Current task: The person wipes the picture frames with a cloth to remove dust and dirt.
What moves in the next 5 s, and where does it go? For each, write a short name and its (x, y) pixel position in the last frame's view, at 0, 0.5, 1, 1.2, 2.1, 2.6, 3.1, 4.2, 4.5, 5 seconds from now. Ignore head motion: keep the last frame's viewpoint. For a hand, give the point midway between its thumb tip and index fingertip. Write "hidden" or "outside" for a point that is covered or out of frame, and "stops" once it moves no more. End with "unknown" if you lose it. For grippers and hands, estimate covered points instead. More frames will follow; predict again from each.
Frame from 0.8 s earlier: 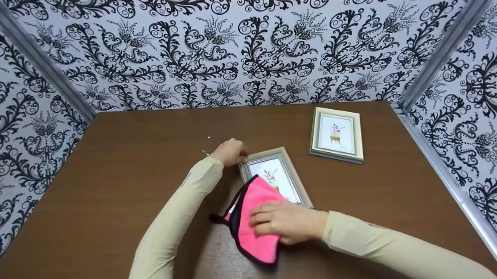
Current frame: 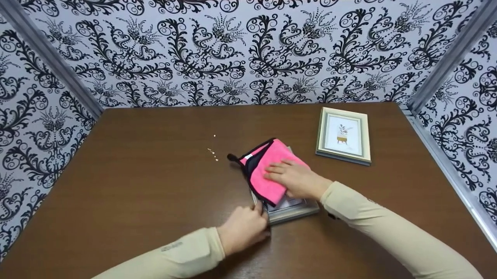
pink cloth with black trim: (272, 170) (272, 171) (265, 161) (261, 154) (256, 152) (258, 165) (263, 146) (262, 145) (281, 144) (319, 146)
gray-beige picture frame: (280, 184) (280, 185) (280, 184) (280, 185) (280, 185) (284, 190) (284, 190) (283, 187) (283, 187) (276, 168)
left hand: (265, 225) (264, 222) (262, 221) (262, 221) (260, 223) (258, 220) (259, 224) (258, 224) (257, 223) (254, 198)
right hand: (275, 183) (273, 189) (262, 173) (259, 165) (251, 165) (257, 181) (255, 162) (265, 157) (288, 149) (330, 143)

